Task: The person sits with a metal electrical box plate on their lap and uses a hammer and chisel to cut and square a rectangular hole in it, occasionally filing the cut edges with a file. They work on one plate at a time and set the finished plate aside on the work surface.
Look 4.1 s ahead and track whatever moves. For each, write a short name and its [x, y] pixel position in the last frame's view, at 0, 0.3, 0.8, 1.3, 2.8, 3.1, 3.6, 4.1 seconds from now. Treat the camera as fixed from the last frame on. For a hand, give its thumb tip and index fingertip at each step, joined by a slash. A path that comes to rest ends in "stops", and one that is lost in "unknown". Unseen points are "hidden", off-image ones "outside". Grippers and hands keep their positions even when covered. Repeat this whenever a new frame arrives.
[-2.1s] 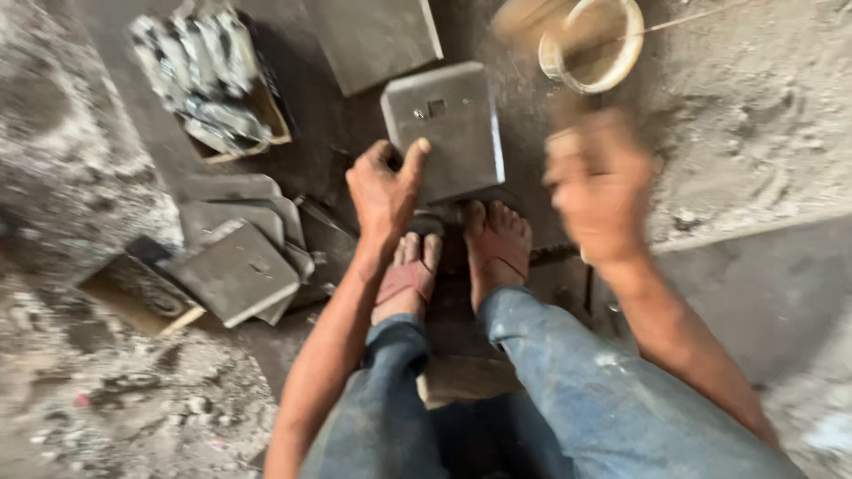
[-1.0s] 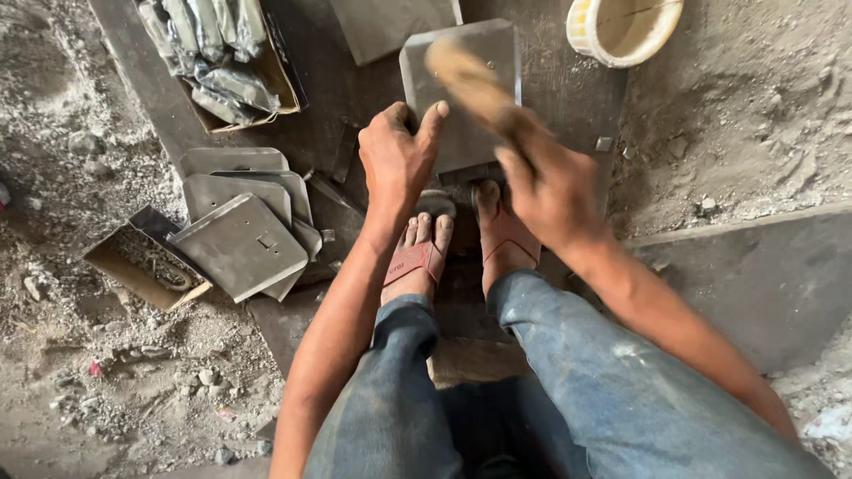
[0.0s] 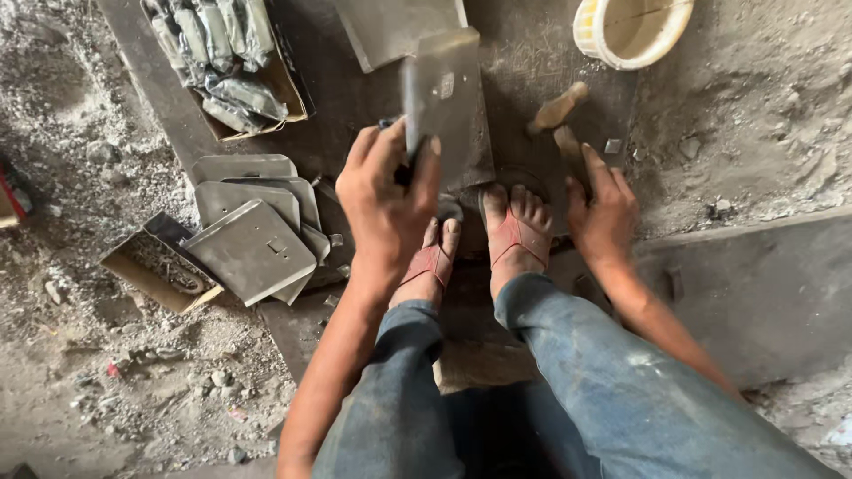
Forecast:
ball-peen hammer with wooden handle: [567, 144] [567, 143] [570, 155] [578, 152] [527, 143] [519, 124] [502, 128] [584, 149]
metal plate with square hole: [442, 100] [432, 101] [414, 92] [433, 128] [463, 133] [476, 128] [479, 126] [285, 241]
left hand: [430, 140]/[415, 121] [476, 155]/[475, 119] [454, 127]/[346, 35] [419, 129]/[398, 109] [447, 140]/[429, 135] [456, 135]/[441, 130] [458, 134]/[440, 130] [260, 252]/[250, 247]
right hand: [570, 175]/[586, 142] [551, 187]/[579, 144] [562, 192]/[583, 159] [572, 187]/[587, 190] [532, 192]/[535, 200] [524, 171]/[542, 177] [520, 174]/[542, 187] [583, 186]/[603, 163]

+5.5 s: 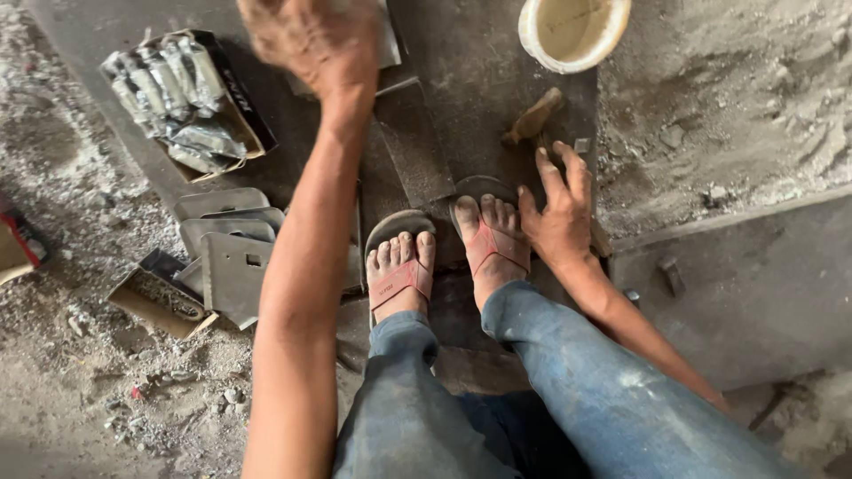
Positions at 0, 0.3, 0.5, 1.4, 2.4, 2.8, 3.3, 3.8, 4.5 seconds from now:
metal plate with square hole: [382, 33] [388, 51] [393, 68] [415, 136] [417, 127] [427, 138] [430, 135] [425, 134] [419, 136]
thin pointed metal file: [359, 233] [359, 233] [359, 233] [359, 233] [359, 233] [363, 221] [277, 222] [355, 153] [351, 138]
right hand: [523, 189]/[540, 150] [521, 192]/[539, 150] [521, 192]/[539, 149] [523, 187]/[542, 149] [453, 135]/[465, 131] [461, 154]/[459, 137] [462, 153]/[467, 133] [455, 154]/[461, 130] [450, 154]/[453, 129]

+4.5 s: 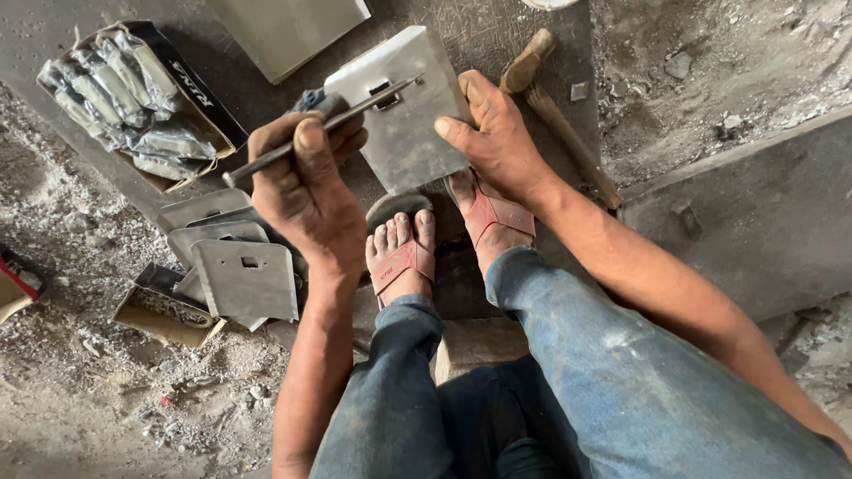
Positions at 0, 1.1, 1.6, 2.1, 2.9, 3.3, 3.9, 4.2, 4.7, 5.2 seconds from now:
metal plate with square hole: [401, 110] [395, 110] [424, 115] [394, 110] [394, 114] [411, 120] [397, 118] [402, 119] [401, 118] [402, 109]
thin pointed metal file: [322, 129] [406, 170] [383, 84] [446, 139] [389, 161] [337, 174] [257, 194] [289, 184] [293, 187] [302, 150]
left hand: [308, 129]/[312, 122] [413, 193]/[416, 185] [413, 89]/[394, 86] [477, 190]/[478, 160] [389, 165]/[385, 161] [444, 0]/outside [258, 188]/[262, 166] [290, 184]/[298, 164] [294, 186]/[303, 166] unknown

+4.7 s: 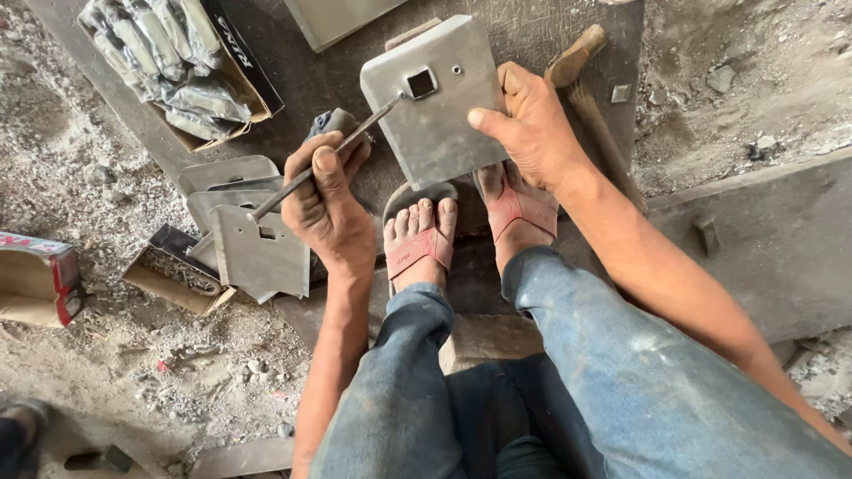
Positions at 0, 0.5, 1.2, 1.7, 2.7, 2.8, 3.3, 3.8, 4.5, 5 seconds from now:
metal plate with square hole: [434, 101] [437, 93] [439, 96] [435, 94] [447, 101] [413, 82] [434, 94] [433, 94] [449, 94] [430, 92]
thin pointed metal file: [326, 157] [343, 118] [372, 53] [385, 161] [479, 82] [490, 72] [312, 133] [322, 132] [402, 22] [329, 86]

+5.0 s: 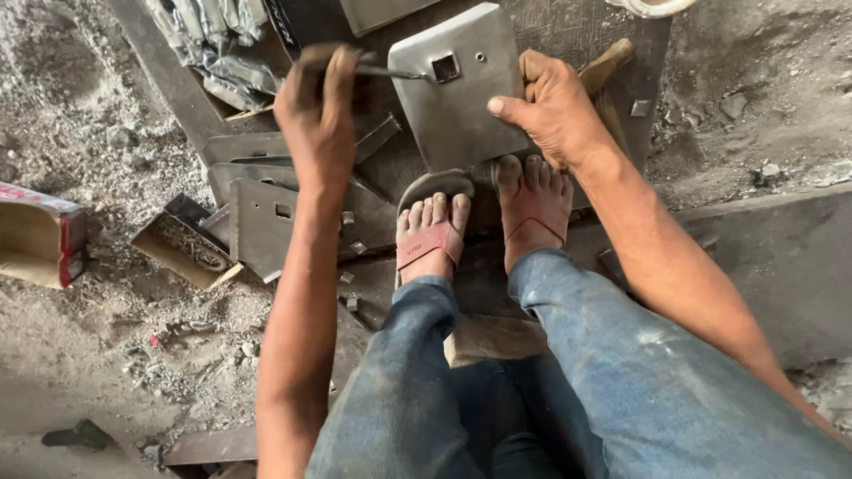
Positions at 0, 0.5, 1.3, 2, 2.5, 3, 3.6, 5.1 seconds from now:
ball-peen hammer with wooden handle: [607, 112] [607, 112] [607, 112] [564, 100] [552, 97] [521, 84] [529, 87] [546, 89]
metal plate with square hole: [457, 88] [457, 91] [433, 77] [437, 77] [441, 77] [444, 78] [462, 79] [481, 88]
thin pointed metal file: [362, 69] [347, 187] hidden hidden hidden hidden hidden hidden
left hand: [349, 56]/[358, 61] [390, 167]/[388, 168] [420, 93]/[414, 92] [422, 84]/[411, 89] [426, 86]/[412, 93] [427, 83]/[413, 94] [446, 82]/[424, 102] [459, 87]/[428, 118]
right hand: [487, 103]/[506, 92] [490, 108]/[499, 92] [527, 124]/[541, 102] [583, 156]/[580, 145] [552, 130]/[556, 84] [541, 125]/[548, 86] [541, 119]/[545, 78] [557, 132]/[561, 97]

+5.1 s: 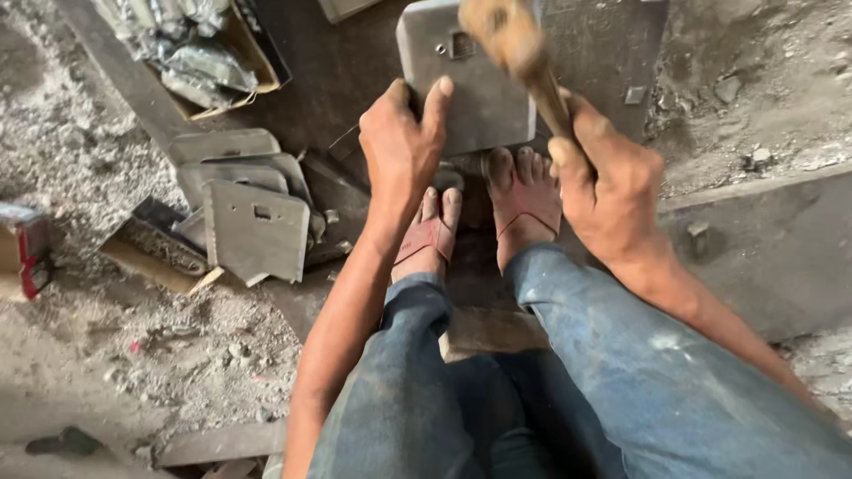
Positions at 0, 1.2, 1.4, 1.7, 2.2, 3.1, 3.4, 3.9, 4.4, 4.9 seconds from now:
ball-peen hammer with wooden handle: [541, 82] [510, 83] [507, 77] [524, 70] [570, 110] [498, 84] [503, 81] [505, 83] [587, 105] [568, 121]
metal plate with square hole: [469, 77] [466, 73] [467, 75] [462, 79] [437, 64] [477, 67] [480, 64] [477, 63] [446, 61] [453, 75]
left hand: [446, 77]/[413, 110] [444, 74]/[414, 108] [443, 79]/[415, 113] [436, 82]/[414, 108] [438, 135]/[455, 96] [435, 61]/[417, 78] [436, 60]/[419, 76] [434, 63]/[416, 80] [444, 141]/[445, 106] [434, 82]/[377, 12]
right hand: [551, 126]/[555, 90] [536, 125]/[542, 87] [528, 119]/[538, 78] [542, 114]/[551, 85] [572, 156]/[590, 141] [521, 127]/[525, 83] [526, 121]/[535, 83] [521, 120]/[530, 93] [582, 142]/[599, 121] [569, 163]/[596, 151]

